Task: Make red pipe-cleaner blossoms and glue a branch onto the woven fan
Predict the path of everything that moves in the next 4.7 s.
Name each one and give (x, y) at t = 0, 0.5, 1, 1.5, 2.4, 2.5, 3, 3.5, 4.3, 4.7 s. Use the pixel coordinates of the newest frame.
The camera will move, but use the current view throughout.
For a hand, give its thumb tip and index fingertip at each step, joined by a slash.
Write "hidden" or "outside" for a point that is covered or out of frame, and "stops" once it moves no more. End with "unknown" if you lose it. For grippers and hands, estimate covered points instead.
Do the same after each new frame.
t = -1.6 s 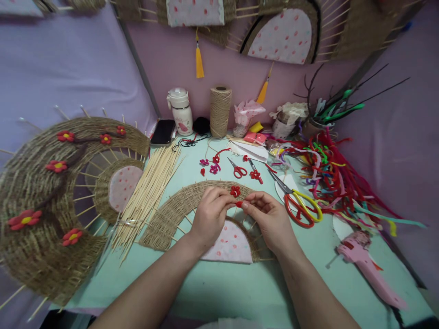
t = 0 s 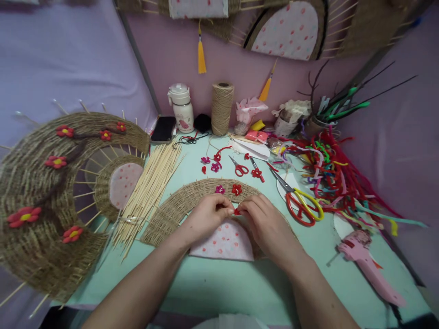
small red pipe-cleaner blossom: (237, 211) (237, 194) (232, 196) (232, 197) (231, 194) (232, 195) (232, 202) (230, 194) (232, 193) (233, 198)
left hand: (233, 211)/(234, 214) (228, 193)/(234, 197) (225, 195)/(232, 199) (224, 195)/(230, 199) (234, 195)/(232, 195) (236, 197)/(233, 198) (236, 203)/(233, 205) (232, 198)/(228, 200) (230, 198)/(231, 196) (234, 203)/(235, 201)
right hand: (241, 211)/(237, 215) (244, 195)/(242, 198) (234, 196)/(237, 200) (235, 196)/(235, 200) (240, 194)/(237, 196) (240, 195)/(236, 198) (237, 199)/(235, 208) (247, 194)/(239, 194) (241, 194)/(237, 194) (240, 195)/(239, 203)

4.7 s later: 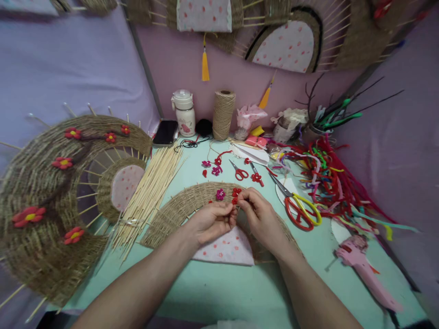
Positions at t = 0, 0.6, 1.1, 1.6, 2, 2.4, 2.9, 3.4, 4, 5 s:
left hand: (235, 207)/(236, 205) (237, 204)/(232, 207) (235, 205)/(238, 206) (230, 204)/(235, 207) (231, 206)/(237, 210) (231, 201)/(233, 208) (230, 204)/(232, 214) (229, 204)/(232, 213) (230, 208)/(233, 215) (230, 203)/(234, 208)
right hand: (241, 199)/(240, 206) (237, 200)/(237, 207) (238, 202)/(239, 208) (239, 202)/(237, 208) (239, 202)/(238, 211) (241, 201)/(238, 201) (239, 202)/(234, 206) (239, 202)/(237, 205) (238, 207)/(237, 209) (236, 201)/(236, 204)

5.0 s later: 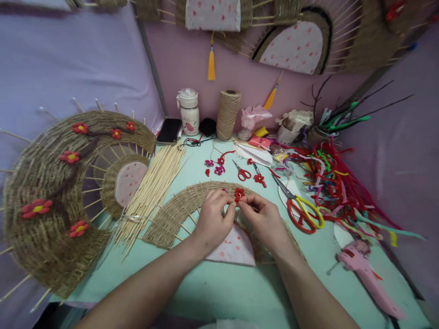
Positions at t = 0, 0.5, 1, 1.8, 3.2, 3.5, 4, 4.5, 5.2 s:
small red pipe-cleaner blossom: (237, 200) (237, 203) (239, 205) (242, 207) (242, 221) (245, 217) (245, 209) (242, 203) (244, 210)
left hand: (233, 202)/(236, 208) (233, 207)/(235, 214) (236, 206)/(240, 212) (247, 213)/(241, 213) (244, 226)/(240, 225) (247, 220)/(244, 222) (242, 209)/(241, 216) (241, 203)/(242, 210) (246, 212)/(242, 215)
right hand: (238, 201)/(238, 204) (243, 206)/(240, 208) (245, 203)/(244, 209) (249, 203)/(245, 207) (245, 217)/(241, 218) (249, 214)/(249, 218) (251, 208)/(244, 207) (251, 209)/(241, 200) (249, 210)/(244, 210)

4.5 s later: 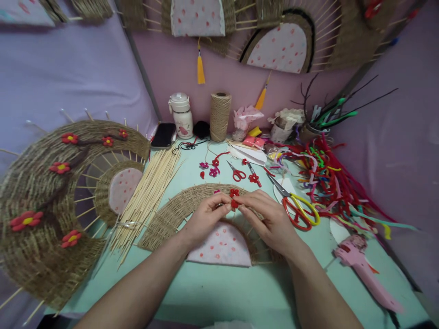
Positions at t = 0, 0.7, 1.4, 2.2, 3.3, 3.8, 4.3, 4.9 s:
left hand: (234, 205)/(234, 211) (237, 213)/(235, 217) (228, 198)/(232, 202) (235, 206)/(234, 197) (234, 202)/(232, 204) (229, 205)/(233, 205) (239, 216)/(229, 228) (238, 199)/(237, 203)
right hand: (243, 210)/(232, 201) (240, 211)/(235, 211) (243, 198)/(237, 189) (241, 200)/(238, 199) (237, 203)/(233, 200) (235, 204)/(232, 201) (234, 204)/(235, 204) (241, 199)/(238, 197)

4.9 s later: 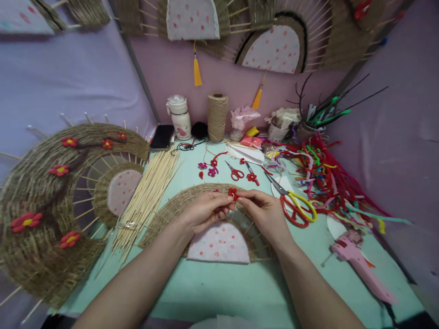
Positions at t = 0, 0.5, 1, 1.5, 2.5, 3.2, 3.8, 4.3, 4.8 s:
small red pipe-cleaner blossom: (235, 197) (232, 204) (233, 201) (238, 194) (232, 208) (229, 210) (233, 206) (228, 204) (229, 208)
left hand: (235, 197)/(234, 202) (234, 207)/(233, 214) (231, 209)/(232, 216) (232, 192)/(235, 201) (235, 212)/(228, 214) (228, 214)/(225, 217) (233, 204)/(230, 199) (231, 205)/(230, 199) (231, 207)/(226, 205)
right hand: (238, 198)/(235, 195) (233, 203)/(231, 202) (233, 202)/(233, 202) (242, 194)/(241, 192) (232, 207)/(230, 206) (232, 207)/(229, 207) (238, 203)/(228, 201) (237, 203)/(233, 204) (235, 206)/(231, 207)

